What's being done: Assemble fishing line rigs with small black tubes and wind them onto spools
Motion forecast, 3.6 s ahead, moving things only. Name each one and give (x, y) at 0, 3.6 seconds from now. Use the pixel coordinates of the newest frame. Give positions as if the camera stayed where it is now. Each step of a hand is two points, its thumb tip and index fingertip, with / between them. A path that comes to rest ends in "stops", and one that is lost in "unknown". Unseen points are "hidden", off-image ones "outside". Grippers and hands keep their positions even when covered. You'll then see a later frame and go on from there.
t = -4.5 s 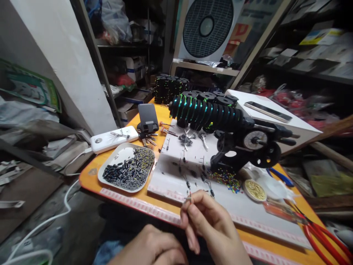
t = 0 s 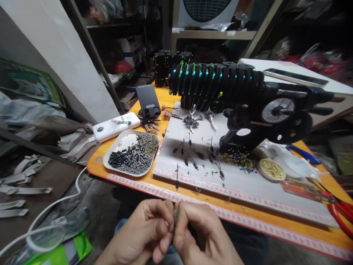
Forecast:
fishing line rig with small black tube: (177, 184) (180, 165)
left hand: (168, 224)/(171, 223) (212, 223)/(202, 203)
right hand: (170, 239)/(181, 252) (249, 216)/(247, 219)

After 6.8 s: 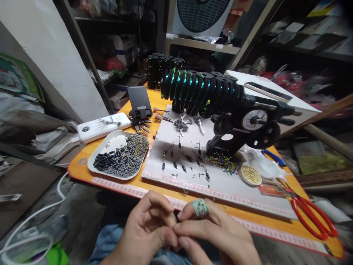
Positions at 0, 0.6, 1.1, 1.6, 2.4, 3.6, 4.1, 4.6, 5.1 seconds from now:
fishing line rig with small black tube: (163, 167) (168, 177) (173, 185) (168, 182) (171, 182) hidden (176, 184) (174, 186) (165, 181)
left hand: (176, 233)/(167, 215) (172, 227)/(176, 228) (173, 223)/(178, 218) (170, 229)/(174, 210) (174, 233)/(182, 206) (164, 211)/(170, 182) (189, 211)/(207, 199) (179, 205)/(185, 215) (174, 201)/(178, 209)

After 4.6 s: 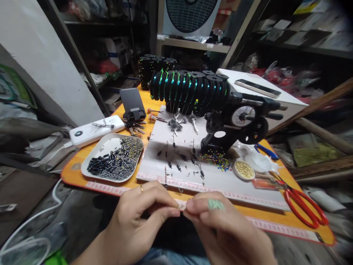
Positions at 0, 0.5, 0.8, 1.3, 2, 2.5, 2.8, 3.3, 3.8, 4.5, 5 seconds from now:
fishing line rig with small black tube: (166, 185) (158, 181) (158, 180) (161, 182) (159, 182) (158, 181) (157, 181) (160, 182) (155, 183) (153, 180) (155, 180)
left hand: (171, 204)/(177, 213) (167, 200)/(171, 208) (165, 196)/(170, 201) (172, 203)/(178, 203) (168, 197)/(165, 202) (166, 203)/(170, 204) (167, 205)/(174, 207) (165, 205)/(162, 205) (160, 202)/(164, 207) (160, 207)/(169, 207) (165, 205)/(165, 209)
right hand: (196, 218)/(198, 219) (201, 220)/(191, 220) (193, 218)/(183, 214) (188, 213)/(181, 212) (174, 201)/(168, 204) (177, 202)/(171, 207) (177, 204)/(171, 209) (174, 204)/(168, 207) (176, 202)/(171, 205) (177, 204)/(175, 212) (173, 205)/(169, 211)

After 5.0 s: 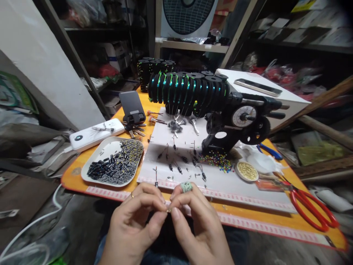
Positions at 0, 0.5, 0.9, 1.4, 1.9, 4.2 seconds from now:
fishing line rig with small black tube: (156, 184) (158, 186) (159, 184) (185, 191) (181, 170) (188, 168)
left hand: (166, 210)/(167, 214) (167, 213)/(167, 217) (170, 210)/(169, 213) (167, 202)/(185, 191) (181, 185)/(183, 190) (185, 186)/(192, 188)
right hand: (175, 210)/(171, 217) (180, 217)/(173, 207) (184, 213)/(176, 210) (194, 195)/(191, 195) (199, 194)/(198, 189) unknown

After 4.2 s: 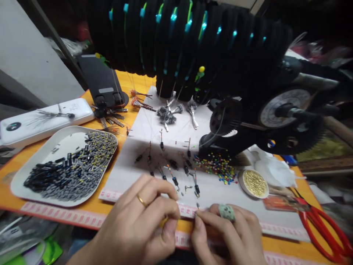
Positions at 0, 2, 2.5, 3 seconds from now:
fishing line rig with small black tube: (175, 182) (180, 187) (180, 188) (168, 215)
left hand: (168, 209)/(176, 220) (160, 198)/(164, 208) (162, 200)/(165, 210) outside

